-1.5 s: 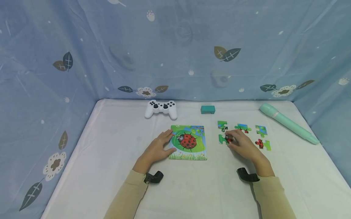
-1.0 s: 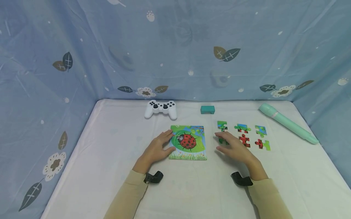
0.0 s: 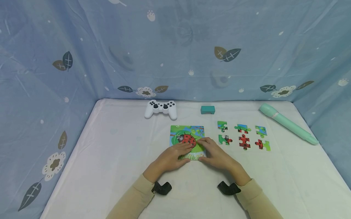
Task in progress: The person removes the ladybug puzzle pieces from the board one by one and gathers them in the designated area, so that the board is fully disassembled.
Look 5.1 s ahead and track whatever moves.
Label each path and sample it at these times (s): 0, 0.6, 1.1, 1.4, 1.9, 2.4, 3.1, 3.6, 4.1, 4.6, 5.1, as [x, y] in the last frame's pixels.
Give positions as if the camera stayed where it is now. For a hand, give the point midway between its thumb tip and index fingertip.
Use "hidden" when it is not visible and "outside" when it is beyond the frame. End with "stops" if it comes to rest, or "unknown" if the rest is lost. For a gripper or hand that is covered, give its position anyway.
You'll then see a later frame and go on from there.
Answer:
light green corner puzzle piece with grass: [200, 154] [199, 153] [199, 152] [202, 148] [227, 147] [258, 155] [266, 159] stops
right hand: [198, 151] [198, 152] [200, 150] [203, 148] [229, 147] [261, 153] [269, 159] [270, 159] [261, 154] [220, 153] [193, 152]

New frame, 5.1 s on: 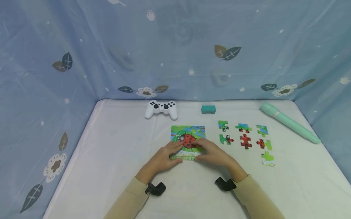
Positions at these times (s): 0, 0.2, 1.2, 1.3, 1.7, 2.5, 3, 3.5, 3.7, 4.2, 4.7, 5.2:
green edge puzzle piece with grass: [189, 155] [189, 155] [188, 155] [188, 154] [191, 152] [226, 151] [249, 156] stops
right hand: [194, 152] [192, 153] [192, 153] [192, 153] [195, 151] [231, 152] [253, 157] [252, 158] [252, 158] [250, 153] [222, 147] [189, 148]

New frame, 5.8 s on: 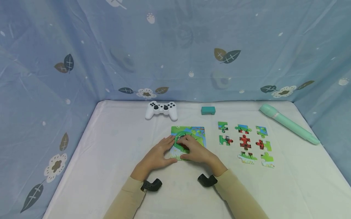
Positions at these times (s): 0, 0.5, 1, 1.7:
two-tone green corner puzzle piece: [176, 154] [177, 153] [178, 151] [206, 149]
right hand: [179, 151] [179, 151] [179, 150] [208, 148]

